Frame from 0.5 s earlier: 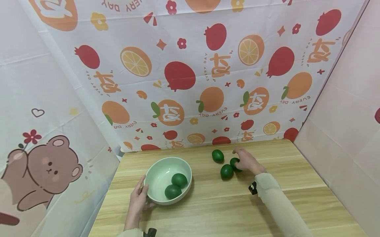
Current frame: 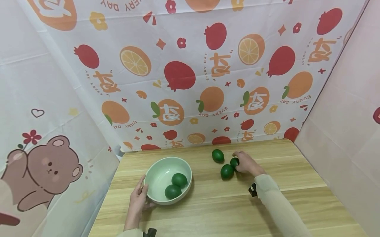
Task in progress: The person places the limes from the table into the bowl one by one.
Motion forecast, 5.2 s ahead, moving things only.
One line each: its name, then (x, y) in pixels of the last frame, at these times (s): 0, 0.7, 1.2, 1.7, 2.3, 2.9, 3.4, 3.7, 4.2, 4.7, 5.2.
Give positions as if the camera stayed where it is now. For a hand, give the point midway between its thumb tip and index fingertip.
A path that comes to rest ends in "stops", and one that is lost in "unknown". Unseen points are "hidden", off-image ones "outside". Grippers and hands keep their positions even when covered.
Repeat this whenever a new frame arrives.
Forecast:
green lime: (235, 163) (235, 163) (235, 163) (235, 163) (236, 160) (236, 152) (232, 146) (229, 145) (221, 142) (211, 142) (200, 146)
right hand: (225, 162) (225, 163) (224, 164) (224, 163) (226, 160) (224, 152) (221, 147) (217, 145) (208, 142) (198, 143) (187, 147)

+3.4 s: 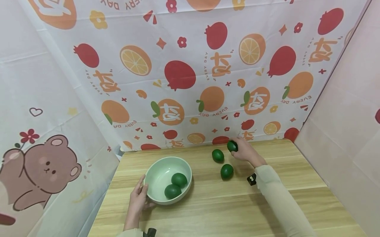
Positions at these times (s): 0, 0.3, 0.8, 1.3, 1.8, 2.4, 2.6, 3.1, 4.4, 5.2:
green lime: (232, 146) (229, 145) (221, 142) (211, 142) (200, 146) (192, 150) (189, 151) (183, 155) (179, 166) (178, 169)
right hand: (221, 147) (217, 145) (209, 142) (198, 143) (187, 147) (179, 151) (177, 151) (170, 155) (167, 167) (167, 170)

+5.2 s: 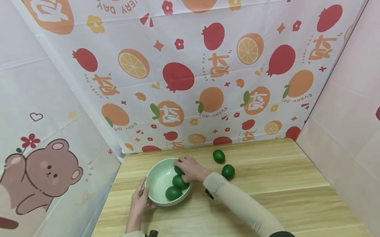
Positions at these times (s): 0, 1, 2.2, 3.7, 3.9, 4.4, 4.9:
right hand: (167, 171) (169, 176) (172, 155) (206, 143) (209, 147) (213, 156) (215, 165)

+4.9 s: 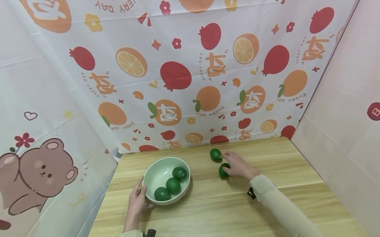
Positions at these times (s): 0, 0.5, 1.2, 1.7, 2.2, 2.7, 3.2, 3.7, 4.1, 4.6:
green lime: (224, 170) (224, 170) (224, 171) (223, 171) (222, 170) (220, 164) (216, 156) (208, 150) (201, 148) (188, 149)
right hand: (212, 163) (211, 169) (210, 171) (210, 171) (209, 170) (207, 164) (202, 156) (194, 150) (186, 148) (174, 149)

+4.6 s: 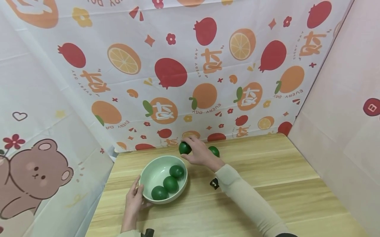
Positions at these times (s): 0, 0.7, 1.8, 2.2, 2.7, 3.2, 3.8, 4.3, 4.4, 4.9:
green lime: (185, 148) (168, 157) (153, 174) (151, 178) (150, 181) (151, 181) (150, 183) stops
right hand: (170, 149) (153, 157) (138, 174) (135, 178) (135, 182) (136, 181) (136, 183) (137, 181) stops

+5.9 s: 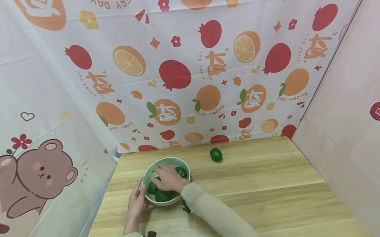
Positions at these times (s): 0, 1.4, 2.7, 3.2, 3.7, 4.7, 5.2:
right hand: (141, 175) (161, 149) (195, 138) (201, 146) (200, 150) (203, 155) (204, 154)

